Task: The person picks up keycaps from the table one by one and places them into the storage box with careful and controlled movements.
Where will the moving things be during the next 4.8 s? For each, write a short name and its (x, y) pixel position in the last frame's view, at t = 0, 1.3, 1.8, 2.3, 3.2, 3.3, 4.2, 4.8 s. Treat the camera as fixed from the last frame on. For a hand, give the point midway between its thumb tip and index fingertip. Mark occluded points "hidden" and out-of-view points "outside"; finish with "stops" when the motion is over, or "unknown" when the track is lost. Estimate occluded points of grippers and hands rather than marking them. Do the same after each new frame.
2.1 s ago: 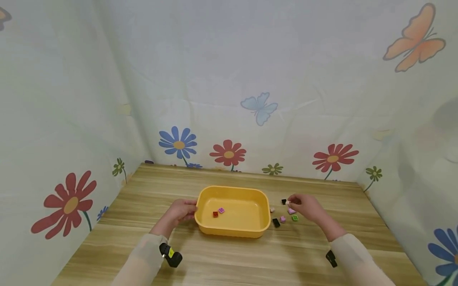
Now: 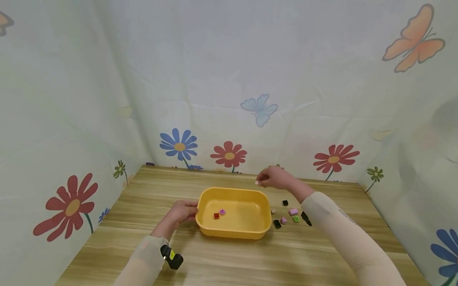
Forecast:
pale peach keycap: (257, 183) (233, 196) (232, 201) (231, 203) (229, 206) stops
right hand: (251, 182) (229, 195) (226, 200) (226, 202) (225, 205) (225, 205) (225, 206) (224, 201)

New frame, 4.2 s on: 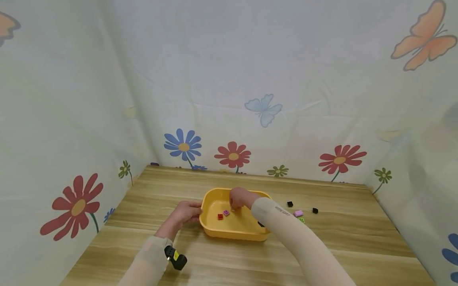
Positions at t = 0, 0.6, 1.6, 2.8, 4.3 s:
right hand: (229, 207) (228, 201) (265, 186) (297, 211) (295, 218)

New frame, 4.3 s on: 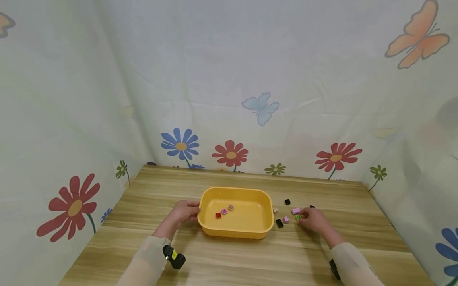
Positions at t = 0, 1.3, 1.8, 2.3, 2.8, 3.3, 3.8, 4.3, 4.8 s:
green keycap: (298, 218) (299, 218) (301, 214) (296, 206) (289, 194) (273, 187) (257, 184) (237, 186) (228, 189)
right hand: (292, 216) (293, 216) (295, 213) (291, 204) (283, 194) (268, 187) (251, 184) (233, 185) (223, 189)

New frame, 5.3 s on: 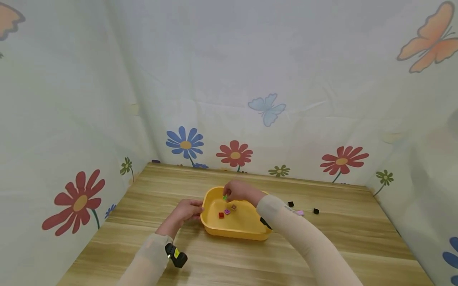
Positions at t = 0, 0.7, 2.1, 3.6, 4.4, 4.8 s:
green keycap: (225, 198) (222, 203) stops
right hand: (221, 198) (218, 202) (218, 201) (271, 194) (285, 213) (285, 217)

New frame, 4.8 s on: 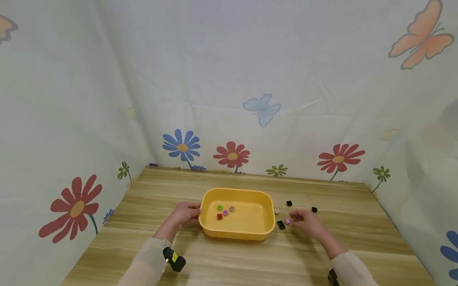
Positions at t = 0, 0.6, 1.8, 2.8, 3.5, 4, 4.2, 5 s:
small pink keycap: (288, 222) (288, 221) (289, 219) (289, 196) (274, 183) (254, 182) (246, 182) (226, 193)
right hand: (283, 217) (283, 218) (282, 217) (282, 196) (268, 183) (248, 183) (242, 182) (221, 192)

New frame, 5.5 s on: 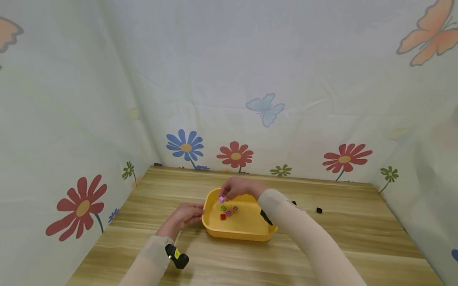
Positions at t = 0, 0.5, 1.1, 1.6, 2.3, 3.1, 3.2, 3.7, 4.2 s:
small pink keycap: (221, 199) (216, 209) (213, 213) stops
right hand: (217, 198) (212, 207) (209, 211) (209, 214) (214, 203) (234, 193) (238, 193) (263, 200) (281, 212)

